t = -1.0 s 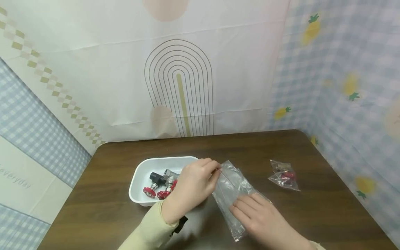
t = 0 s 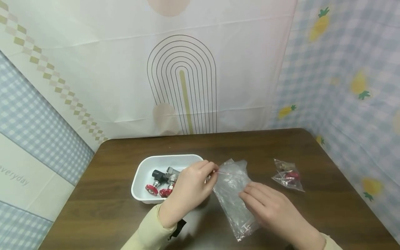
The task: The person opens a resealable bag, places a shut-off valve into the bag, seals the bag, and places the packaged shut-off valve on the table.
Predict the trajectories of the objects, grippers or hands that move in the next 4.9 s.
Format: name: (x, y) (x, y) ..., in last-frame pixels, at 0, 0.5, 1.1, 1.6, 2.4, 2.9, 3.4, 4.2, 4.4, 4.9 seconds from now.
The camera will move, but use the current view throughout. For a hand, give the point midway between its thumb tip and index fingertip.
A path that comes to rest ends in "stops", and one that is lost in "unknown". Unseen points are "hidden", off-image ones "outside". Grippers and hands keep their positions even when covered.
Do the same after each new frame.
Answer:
black shut-off valve with red handwheel: (156, 182) (156, 182) (156, 182) (156, 182) (157, 180) (158, 180) (155, 177) (152, 180) (149, 181) (144, 167)
clear resealable bag: (233, 178) (244, 175) (246, 175) (246, 177) (246, 181) stops
left hand: (219, 172) (185, 158) (145, 154) (150, 167) (157, 191) (157, 190) (154, 178) (152, 184) (148, 184) (146, 168)
right hand: (245, 197) (252, 191) (256, 191) (257, 193) (256, 197) stops

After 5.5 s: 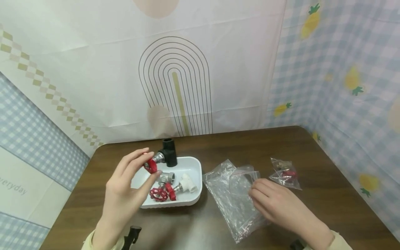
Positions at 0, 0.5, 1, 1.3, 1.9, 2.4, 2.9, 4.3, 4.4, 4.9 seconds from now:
black shut-off valve with red handwheel: (161, 157) (215, 174) (234, 185) (233, 189) (231, 190) (230, 195) (228, 199) (225, 218) (227, 219) (230, 226)
clear resealable bag: (243, 182) (242, 181) (242, 182) (240, 182) (237, 188) (236, 191) (235, 200) (233, 228) stops
left hand: (159, 163) (211, 180) (231, 191) (232, 194) (232, 194) (233, 196) (232, 197) (232, 214) stops
right hand: (252, 196) (251, 196) (249, 197) (247, 199) (241, 201) (237, 204) (234, 208) (230, 216) (230, 216) (233, 215)

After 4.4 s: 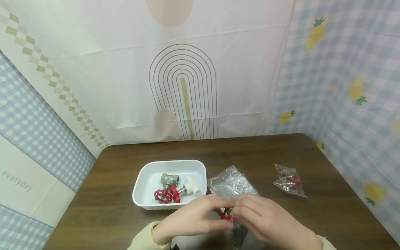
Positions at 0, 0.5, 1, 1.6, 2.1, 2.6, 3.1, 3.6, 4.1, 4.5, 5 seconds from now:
black shut-off valve with red handwheel: (231, 221) (235, 227) (234, 226) (227, 226) (231, 212) (232, 207) (232, 208) (233, 210) stops
clear resealable bag: (238, 229) (238, 230) (235, 228) (226, 221) (229, 208) (230, 204) (230, 206) stops
left hand: (237, 216) (235, 217) (231, 222) (220, 205) (226, 189) (228, 190) (226, 201) (223, 200) (220, 196) stops
right hand: (235, 217) (238, 216) (242, 214) (243, 215) (242, 203) (240, 204) (239, 205) (243, 200) (247, 198) (247, 200) (240, 198)

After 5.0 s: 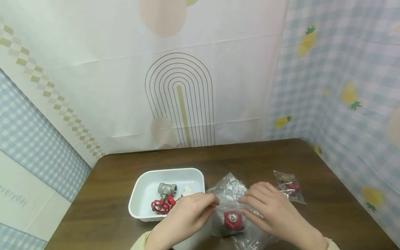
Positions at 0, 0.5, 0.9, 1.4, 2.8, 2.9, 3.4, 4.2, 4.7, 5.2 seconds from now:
clear resealable bag: (230, 219) (223, 223) (221, 223) (221, 224) (225, 225) (226, 224) (227, 226) (232, 227) (234, 226) (235, 227)
left hand: (219, 207) (221, 212) (221, 213) (222, 214) (216, 217) (218, 216) (229, 218) (222, 224) (221, 225) (219, 226)
right hand: (240, 207) (223, 211) (223, 213) (222, 216) (234, 216) (234, 216) (233, 218) (241, 220) (253, 217) (257, 218)

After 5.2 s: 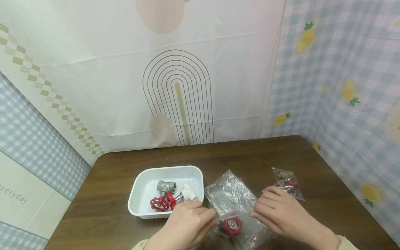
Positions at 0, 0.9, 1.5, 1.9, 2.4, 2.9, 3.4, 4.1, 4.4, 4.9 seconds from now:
black shut-off valve with red handwheel: (231, 226) (239, 197) (257, 170) (258, 178) (259, 177) (261, 179) (262, 183) stops
clear resealable bag: (233, 224) (239, 194) (259, 170) (261, 179) (263, 179) (263, 183) (266, 191) stops
stack of clear plastic bags: (236, 205) (236, 205) (236, 205) (236, 205) (236, 205) (236, 205) (247, 211) (237, 203) (231, 202) (229, 209)
left hand: (218, 223) (222, 181) (246, 163) (250, 184) (249, 182) (258, 202) (259, 212) (243, 226) (235, 223) (235, 222)
right hand: (255, 215) (262, 183) (279, 164) (283, 186) (284, 184) (289, 197) (289, 206) (280, 226) (257, 224) (247, 225)

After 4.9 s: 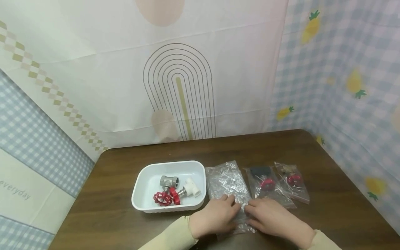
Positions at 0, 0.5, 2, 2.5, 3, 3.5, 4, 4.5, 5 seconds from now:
clear resealable bag: (229, 190) (230, 189) (231, 187) (233, 178) (232, 180) (223, 176) (240, 175) stops
left hand: (237, 216) (235, 214) (224, 172) (220, 169) (221, 178) (206, 168) (170, 161) (167, 177) (181, 195)
right hand: (249, 219) (250, 214) (232, 210) (236, 204) (235, 201) (238, 201) (247, 191) stops

